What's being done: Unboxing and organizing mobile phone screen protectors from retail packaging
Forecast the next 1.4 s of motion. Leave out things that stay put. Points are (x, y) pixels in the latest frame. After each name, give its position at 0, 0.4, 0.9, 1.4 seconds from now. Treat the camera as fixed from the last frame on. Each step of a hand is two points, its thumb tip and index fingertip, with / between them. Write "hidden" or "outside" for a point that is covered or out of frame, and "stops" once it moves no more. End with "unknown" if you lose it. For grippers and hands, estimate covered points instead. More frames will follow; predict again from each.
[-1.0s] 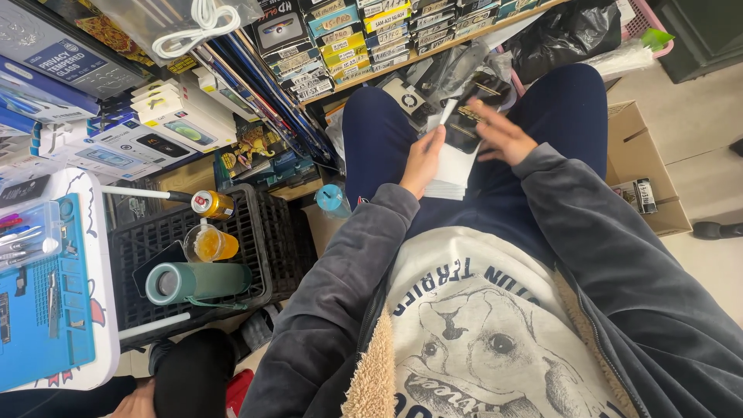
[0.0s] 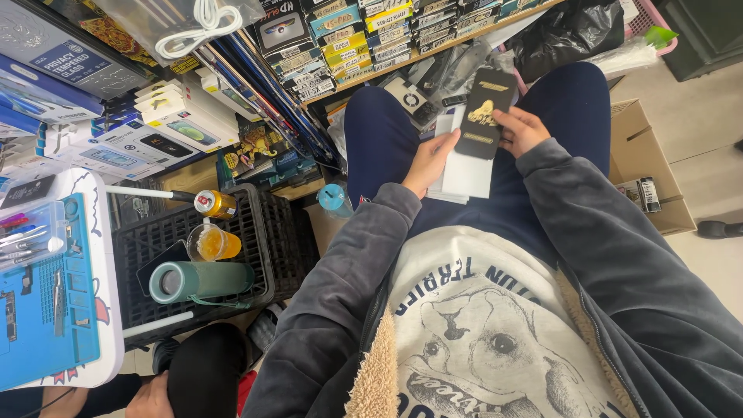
black screen protector with gold logo: (484, 113) (529, 85) (510, 88) (482, 115)
right hand: (491, 112)/(487, 107) (537, 90)/(545, 87) (513, 98)/(509, 92) (504, 109)/(514, 77)

